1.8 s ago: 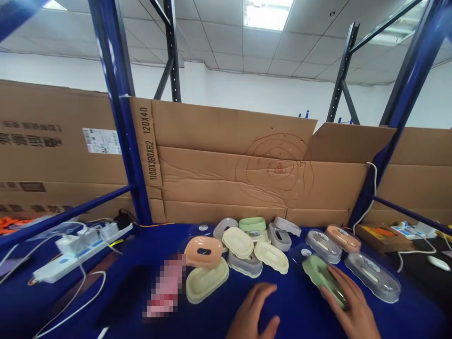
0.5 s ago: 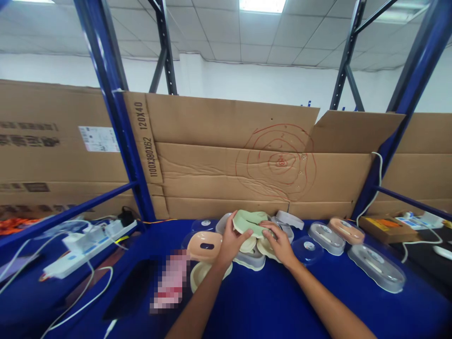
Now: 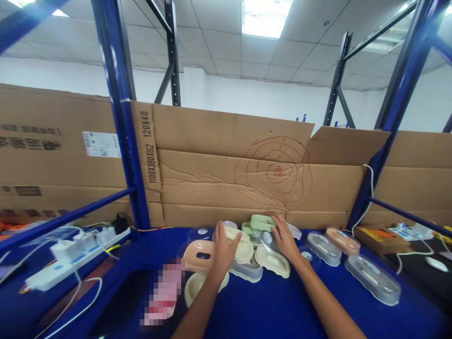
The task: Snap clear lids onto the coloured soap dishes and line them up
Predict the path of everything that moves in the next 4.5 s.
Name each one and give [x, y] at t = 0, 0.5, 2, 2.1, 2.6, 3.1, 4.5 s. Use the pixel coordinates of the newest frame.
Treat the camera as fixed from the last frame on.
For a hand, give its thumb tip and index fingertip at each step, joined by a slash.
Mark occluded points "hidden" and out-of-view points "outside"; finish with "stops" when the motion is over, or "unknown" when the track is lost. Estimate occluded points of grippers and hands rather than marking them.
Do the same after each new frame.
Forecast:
grey soap dish: [323, 248] [317, 241] [317, 246] [316, 248] [256, 221] [242, 224] [235, 220]
grey soap dish: [372, 279] [372, 279] [372, 279] [372, 279] [372, 279] [372, 279] [340, 260]
left hand: [239, 231]/[223, 219] [234, 235]/[226, 222] [247, 248]/[251, 243] [247, 248]/[252, 244] [251, 247]/[250, 231] [241, 231]/[231, 217] [252, 247]/[249, 233]
right hand: [273, 227]/[271, 218] [310, 240]/[312, 231] [306, 237]/[313, 232] [306, 241]/[313, 233] [249, 229]/[247, 211] [238, 230]/[236, 224] [330, 261]/[334, 244]

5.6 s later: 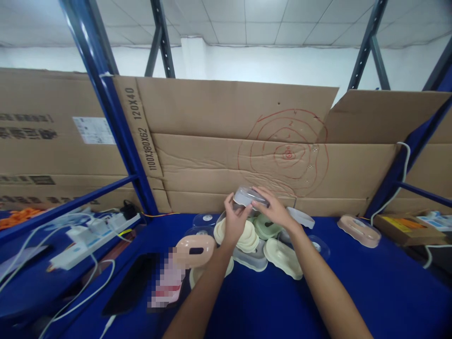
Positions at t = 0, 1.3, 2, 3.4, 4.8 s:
grey soap dish: [251, 198] [256, 204] [264, 205] stops
peach soap dish: [359, 231] [359, 231] [349, 224] [238, 193] hidden
cream soap dish base: [237, 229] [229, 204] [214, 210] [209, 213] [209, 213]
left hand: [250, 205]/[236, 193] [230, 204]/[218, 196] [229, 206]/[223, 206] [237, 188]/[229, 181] [235, 288]/[236, 262]
right hand: [253, 202]/[251, 188] [260, 203]/[259, 201] [341, 221]/[349, 223] [255, 196]/[253, 187] unknown

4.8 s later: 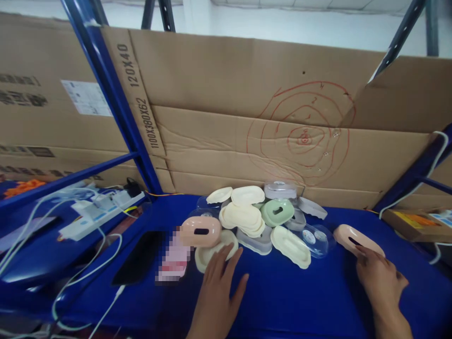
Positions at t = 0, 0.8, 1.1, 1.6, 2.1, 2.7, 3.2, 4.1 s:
grey soap dish: [255, 242] [255, 242] [255, 242] [255, 242] [255, 242] [259, 241] [267, 254] [249, 288]
cream soap dish base: [214, 251] [224, 286] [237, 280] [242, 293] [242, 290] [242, 289] [243, 304] [243, 319]
cream soap dish base: [290, 247] [290, 247] [290, 247] [290, 246] [291, 266] [318, 296] stops
left hand: [241, 272]/[243, 248] [223, 288]/[228, 270] [231, 289]/[238, 274] [234, 313]/[241, 280] [233, 305]/[240, 298] [235, 309]/[239, 307] [231, 325]/[236, 281] [233, 318]/[244, 290]

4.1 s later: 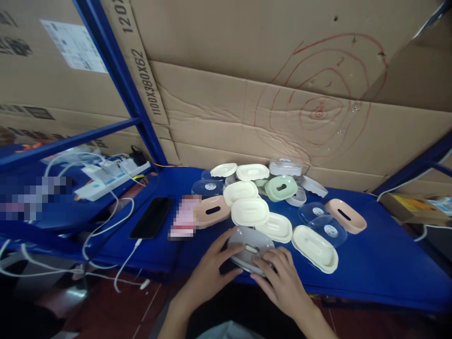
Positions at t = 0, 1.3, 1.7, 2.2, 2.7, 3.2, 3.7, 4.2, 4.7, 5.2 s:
grey soap dish: [251, 247] [243, 248] [244, 247] [248, 253] [247, 254] [300, 252] [373, 256] stops
cream soap dish base: [315, 249] [315, 249] [315, 249] [315, 249] [315, 249] [315, 249] [315, 249] [309, 261] [247, 253] [249, 241]
cream soap dish base: [274, 227] [274, 227] [274, 227] [274, 227] [274, 227] [274, 227] [274, 227] [274, 227] [276, 224] [295, 237]
clear lid: [328, 231] [328, 229] [323, 222] [249, 248] [247, 250] [301, 247] [374, 253] stops
left hand: [236, 268]/[246, 248] [231, 264]/[236, 256] [233, 264]/[238, 258] [239, 272]/[236, 231] [240, 273]/[241, 237] [238, 272]/[238, 234] [258, 262]/[268, 245] [256, 279]/[270, 253] [229, 269]/[236, 267] [234, 257]/[240, 252]
right hand: [256, 273]/[253, 261] [335, 231]/[313, 213] [324, 236]/[321, 212] [257, 269]/[256, 240] [255, 271]/[252, 245] [305, 271]/[315, 245] [371, 268]/[398, 252] [305, 286]/[299, 269] [280, 246]/[274, 232] [299, 252]/[295, 245]

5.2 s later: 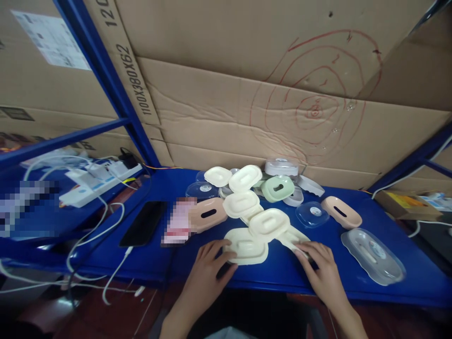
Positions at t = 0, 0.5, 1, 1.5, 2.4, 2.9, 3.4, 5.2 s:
peach soap dish: [208, 215] [208, 215] [208, 215] [208, 215] [226, 219] [244, 249] [248, 265] [251, 267]
cream soap dish base: [246, 246] [243, 253] [244, 253] [244, 249] [243, 249] [249, 276] [250, 286] hidden
cream soap dish base: [293, 239] [291, 236] [293, 238] [294, 243] [264, 218] [249, 205] stops
clear lid: [311, 214] [311, 214] [311, 214] [311, 214] [311, 214] [311, 214] [311, 214] [253, 263]
left hand: [231, 262]/[237, 257] [229, 269]/[230, 267] [230, 269]/[231, 267] [234, 264]/[232, 264] [223, 225]/[227, 220] [235, 271]/[243, 262] [239, 287]/[248, 276] [243, 289]/[242, 245]
right hand: [297, 253]/[294, 247] [298, 247]/[290, 234] [306, 231]/[299, 221] [303, 261]/[296, 251] unknown

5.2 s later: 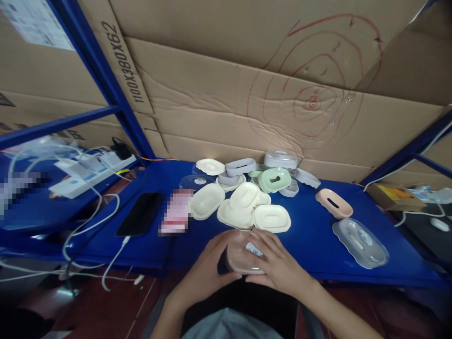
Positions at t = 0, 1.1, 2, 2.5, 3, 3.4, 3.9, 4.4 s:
peach soap dish: [334, 203] [334, 203] [295, 213] [261, 245] [257, 250] [256, 248] stops
peach soap dish: [246, 253] [377, 220] [380, 225] stops
cream soap dish base: [272, 218] [276, 217] [265, 242] [261, 261] [257, 268] hidden hidden hidden
clear lid: [249, 250] [378, 217] [382, 222] stops
left hand: [238, 274]/[238, 234] [262, 241]/[268, 232] [247, 263]/[257, 249] [244, 268]/[253, 246] [237, 267]/[249, 253] stops
right hand: [249, 279]/[239, 252] [372, 218]/[369, 201] [302, 230]/[291, 219] [264, 269]/[251, 251] [289, 207]/[277, 197] [288, 172]/[294, 162] [286, 169]/[287, 162] [290, 168]/[289, 164]

